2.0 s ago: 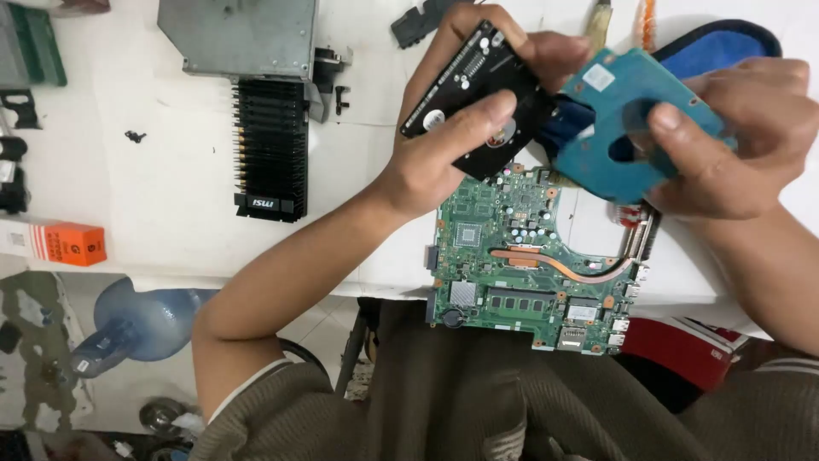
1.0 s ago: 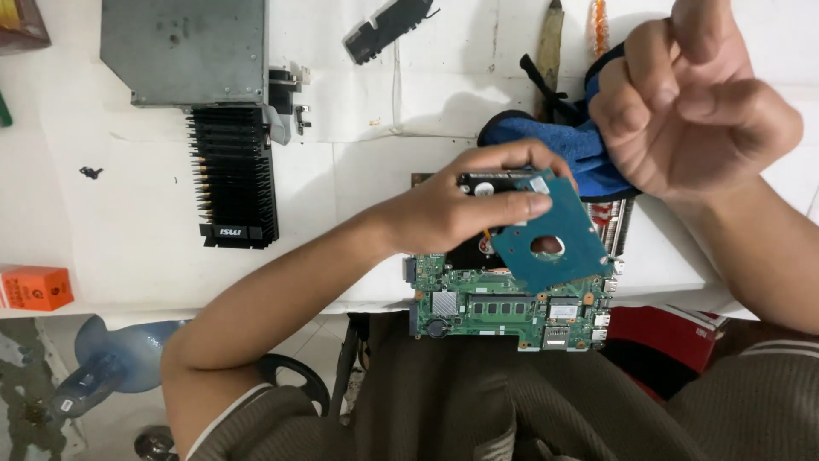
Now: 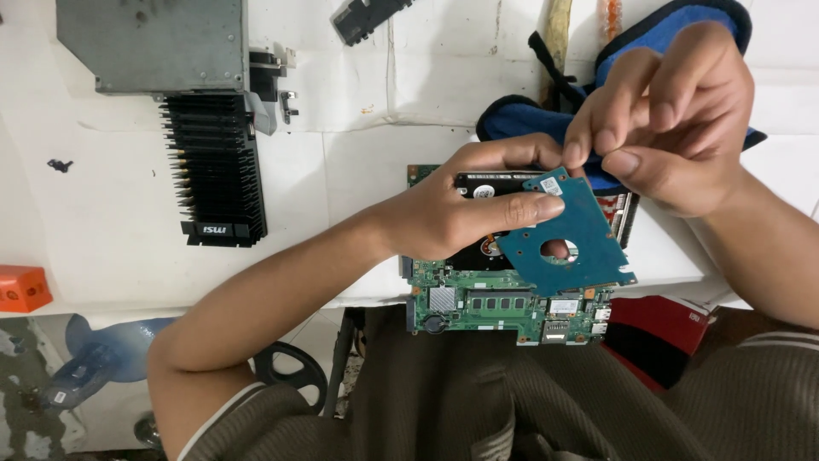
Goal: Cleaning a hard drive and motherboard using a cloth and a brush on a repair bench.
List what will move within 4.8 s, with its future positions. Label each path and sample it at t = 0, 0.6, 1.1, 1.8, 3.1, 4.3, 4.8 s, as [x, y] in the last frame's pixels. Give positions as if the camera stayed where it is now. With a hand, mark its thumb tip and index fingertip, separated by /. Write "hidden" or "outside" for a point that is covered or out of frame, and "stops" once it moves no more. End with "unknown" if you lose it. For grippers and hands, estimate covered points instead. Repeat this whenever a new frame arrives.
teal hard drive circuit board: [561, 236] [562, 249] [564, 253] [565, 251] [564, 241] [559, 234] [558, 232]
left hand: [545, 204]/[574, 170] [544, 210]/[583, 177] [539, 209]/[578, 174] [552, 214]/[577, 192] [559, 216]/[567, 202] [551, 210]/[569, 195] [553, 210]/[568, 193]
right hand: [615, 155]/[667, 117] [608, 162]/[662, 126] [606, 167]/[663, 131] [605, 166]/[662, 133] [585, 173]/[635, 159] [598, 145]/[645, 123] [594, 153]/[647, 136]

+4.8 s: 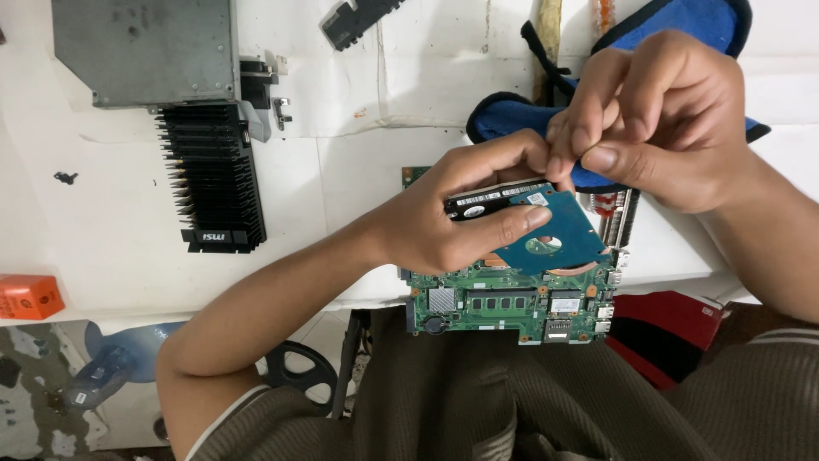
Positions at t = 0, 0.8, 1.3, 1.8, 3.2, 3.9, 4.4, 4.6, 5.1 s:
black hard drive: [494, 215] [490, 214] [484, 224] [483, 239] [487, 235] stops
teal hard drive circuit board: [549, 233] [546, 230] [548, 243] [551, 263] [561, 251] [556, 249] stops
left hand: [542, 212]/[559, 193] [542, 206]/[538, 198] [537, 206]/[561, 194] [532, 217]/[570, 174] [538, 217]/[574, 169] [539, 216]/[573, 174] [540, 217]/[577, 174] [541, 219]/[575, 176] [544, 219]/[583, 165]
right hand: [587, 151]/[641, 132] [578, 179]/[624, 157] [578, 181]/[620, 157] [575, 184]/[622, 161] [580, 186]/[614, 164] [584, 190]/[621, 164] [578, 190]/[622, 165] [577, 195]/[621, 170] [577, 203]/[619, 182]

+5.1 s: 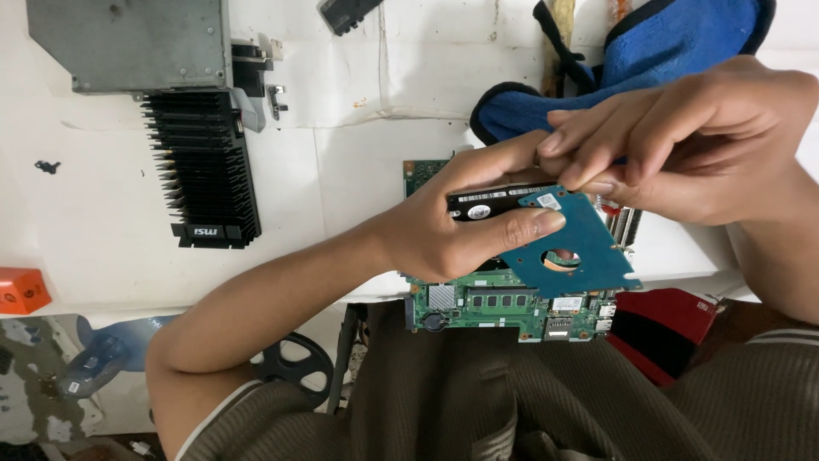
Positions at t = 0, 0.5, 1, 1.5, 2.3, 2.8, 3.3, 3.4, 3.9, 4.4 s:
left hand: [558, 218]/[600, 161] [560, 215]/[599, 171] [560, 210]/[590, 184] [560, 212]/[598, 167] [559, 216]/[599, 160] [554, 225]/[594, 149] [555, 225]/[592, 149] [556, 225]/[592, 145] [548, 229]/[587, 149] [553, 230]/[595, 154]

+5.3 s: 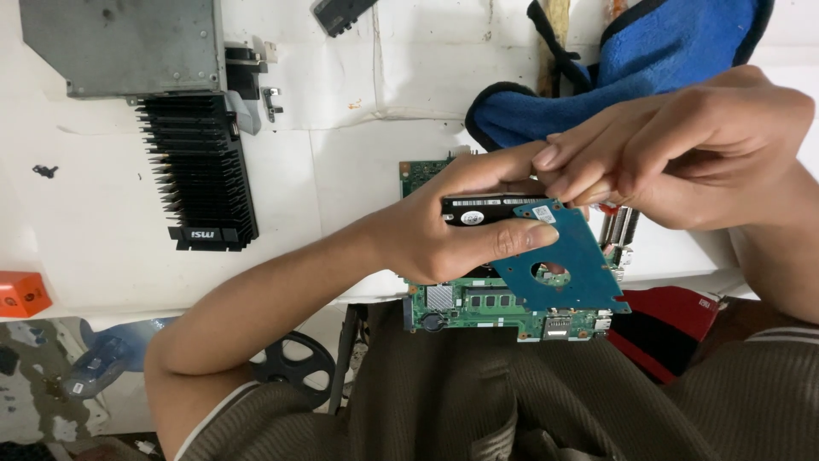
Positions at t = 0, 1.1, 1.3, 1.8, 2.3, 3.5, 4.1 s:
left hand: [544, 232]/[581, 150] [549, 239]/[585, 195] [545, 237]/[574, 183] [534, 242]/[567, 185] [540, 239]/[579, 193] [545, 239]/[586, 192] [547, 239]/[588, 188]
right hand: [598, 188]/[629, 186] [588, 216]/[577, 197] [594, 218]/[578, 201] [598, 224]/[575, 207] [593, 216]/[571, 203] [595, 213]/[572, 198] [597, 212]/[572, 195]

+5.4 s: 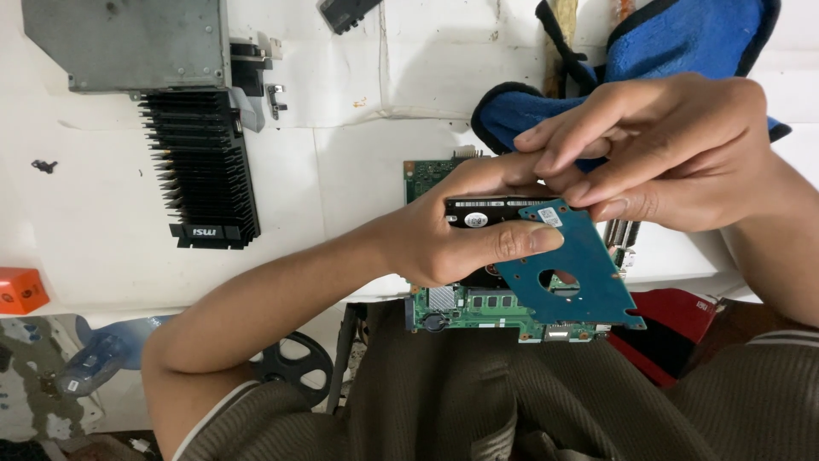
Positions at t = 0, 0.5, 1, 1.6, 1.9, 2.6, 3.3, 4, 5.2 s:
black hard drive: [491, 242] [490, 247] [492, 248] [492, 251] [491, 251] [494, 250] [494, 250] [495, 251] [492, 273]
teal hard drive circuit board: [564, 268] [565, 275] [564, 280] [563, 283] [562, 283] [564, 281] [564, 282] [563, 283] [552, 316]
left hand: [548, 237]/[588, 191] [542, 240]/[576, 193] [541, 243]/[577, 194] [534, 249]/[564, 194] [537, 248]/[567, 193] [540, 248]/[573, 195] [538, 249]/[568, 194] [540, 252]/[574, 195] [540, 280]/[589, 226]
right hand: [599, 214]/[575, 196] [596, 208]/[565, 196] [592, 205]/[564, 196] [594, 206]/[564, 199] [590, 206]/[560, 199] [595, 207]/[562, 202] [594, 213]/[565, 203] [594, 213]/[563, 205] [590, 260]/[585, 241]

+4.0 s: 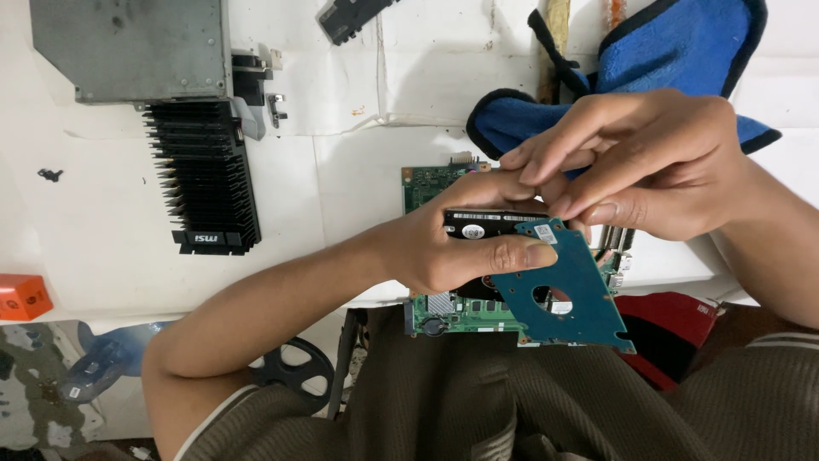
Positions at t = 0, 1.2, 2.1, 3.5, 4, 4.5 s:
black hard drive: [490, 255] [488, 276] [505, 237] [494, 189] [449, 136] [453, 147]
teal hard drive circuit board: [558, 286] [547, 318] [557, 256] [559, 171] [596, 57] [627, 62]
left hand: [535, 255]/[568, 198] [534, 282]/[583, 230] [553, 244]/[576, 220] [527, 170]/[535, 137] [342, 38]/[504, 29] [377, 49]/[509, 59]
right hand: [587, 216]/[556, 209] [584, 262]/[579, 244] [634, 236]/[561, 162] [644, 129]/[589, 76] [621, 76]/[633, 55] [679, 39]/[684, 30]

